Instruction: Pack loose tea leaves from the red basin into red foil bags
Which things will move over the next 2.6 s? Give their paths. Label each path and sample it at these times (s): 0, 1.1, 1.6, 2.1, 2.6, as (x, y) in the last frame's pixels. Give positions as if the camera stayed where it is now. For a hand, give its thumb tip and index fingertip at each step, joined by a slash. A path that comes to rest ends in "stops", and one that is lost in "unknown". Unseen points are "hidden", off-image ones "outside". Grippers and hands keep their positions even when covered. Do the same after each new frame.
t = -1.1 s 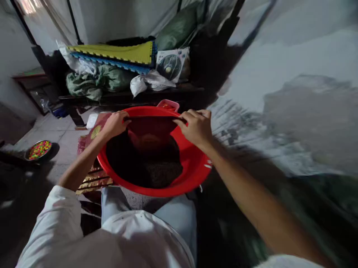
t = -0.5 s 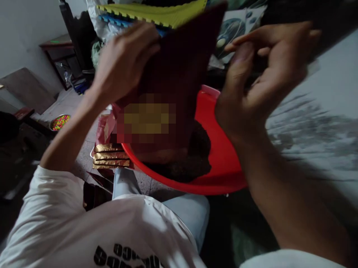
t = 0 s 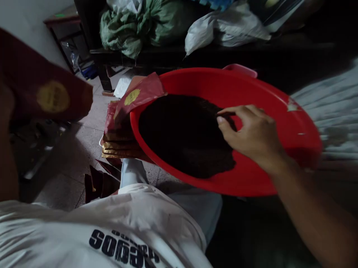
red foil tea bag with gold label: hidden (87, 143) (97, 166) stops
red foil tea bag with gold label: (137, 96) (137, 96) (137, 96) (137, 96) (141, 85)
right hand: (221, 119)/(217, 114) (243, 165)/(241, 159) (246, 166)/(239, 165) (244, 162)/(237, 162) (247, 162)/(241, 159)

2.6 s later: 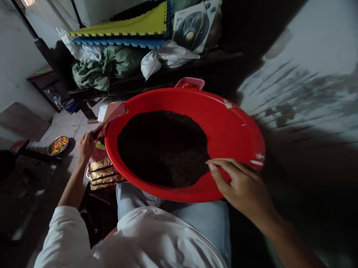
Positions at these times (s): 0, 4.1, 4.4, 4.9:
red foil tea bag with gold label: (111, 118) (189, 115) (177, 119) (160, 121)
left hand: (92, 136)/(94, 133) (173, 106)/(177, 99) (164, 94)/(172, 90) (166, 107)/(173, 106)
right hand: (210, 167)/(207, 165) (170, 136)/(173, 137) (182, 179)/(165, 158) (178, 159)/(175, 151)

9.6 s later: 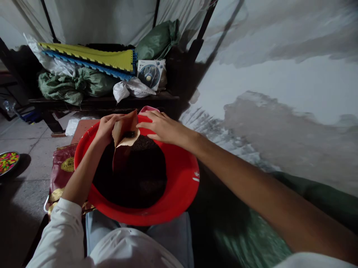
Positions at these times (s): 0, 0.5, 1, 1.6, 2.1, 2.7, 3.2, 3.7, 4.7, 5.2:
red foil tea bag with gold label: (125, 139) (127, 132) (136, 140) (141, 150) (141, 144) (136, 139) (137, 137) (138, 137) (139, 142) (140, 141)
left hand: (122, 117)/(124, 118) (113, 110)/(116, 109) (135, 130)/(142, 130) (145, 142)/(153, 141) (141, 134)/(147, 132) (132, 126)/(135, 121) (130, 128)/(134, 121) (132, 127)/(138, 123) (137, 129)/(140, 122) (132, 127)/(133, 120)
right hand: (147, 131)/(137, 126) (146, 128)/(144, 124) (107, 192)/(107, 178) (150, 207)/(143, 194) (149, 168)/(147, 164) (134, 122)/(135, 117) (162, 134)/(161, 127) unknown

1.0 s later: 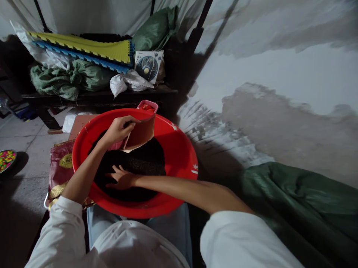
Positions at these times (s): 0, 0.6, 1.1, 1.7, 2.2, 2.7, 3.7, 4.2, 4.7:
red foil tea bag with gold label: (134, 135) (140, 144) (139, 139) (134, 134) (135, 131) (136, 131) (138, 136) (138, 135) (137, 133)
left hand: (133, 124)/(140, 123) (143, 136)/(152, 135) (140, 128)/(146, 126) (130, 120)/(133, 115) (128, 122)/(132, 114) (130, 122)/(136, 117) (135, 123)/(138, 116) (130, 121)/(131, 114) (128, 121)/(130, 116)
right hand: (107, 188)/(106, 174) (150, 200)/(142, 188) (148, 163)/(146, 158) (133, 115)/(133, 111) (161, 128)/(160, 120) unknown

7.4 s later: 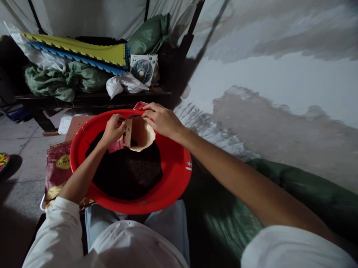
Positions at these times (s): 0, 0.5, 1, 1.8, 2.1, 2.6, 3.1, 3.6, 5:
red foil tea bag with gold label: (133, 135) (131, 137) (137, 133) (139, 140) (141, 141) (141, 140) (141, 142) stops
left hand: (124, 122)/(125, 122) (126, 121)/(128, 121) (120, 111)/(127, 119) (117, 109)/(129, 119) (129, 132)/(126, 130) (125, 126)/(125, 125) (130, 128)/(129, 127) (134, 131)/(134, 130) (128, 131)/(126, 126)
right hand: (145, 118)/(139, 118) (150, 121)/(143, 119) (153, 106)/(152, 107) (162, 117)/(165, 119) (166, 127)/(167, 125) (164, 126)/(164, 126) (157, 127)/(156, 126) (151, 127)/(148, 127) (152, 129)/(152, 129)

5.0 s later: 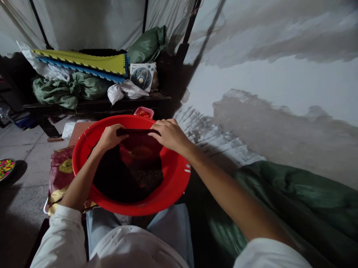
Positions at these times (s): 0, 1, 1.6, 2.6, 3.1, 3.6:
red foil tea bag with gold label: (139, 147) (107, 128) outside outside outside hidden
left hand: (127, 136)/(126, 131) (97, 100)/(82, 101) outside outside outside unknown
right hand: (150, 133)/(150, 133) (158, 109)/(161, 96) (141, 170)/(137, 164) (147, 188)/(145, 181) (149, 187)/(148, 181) (145, 184)/(144, 178)

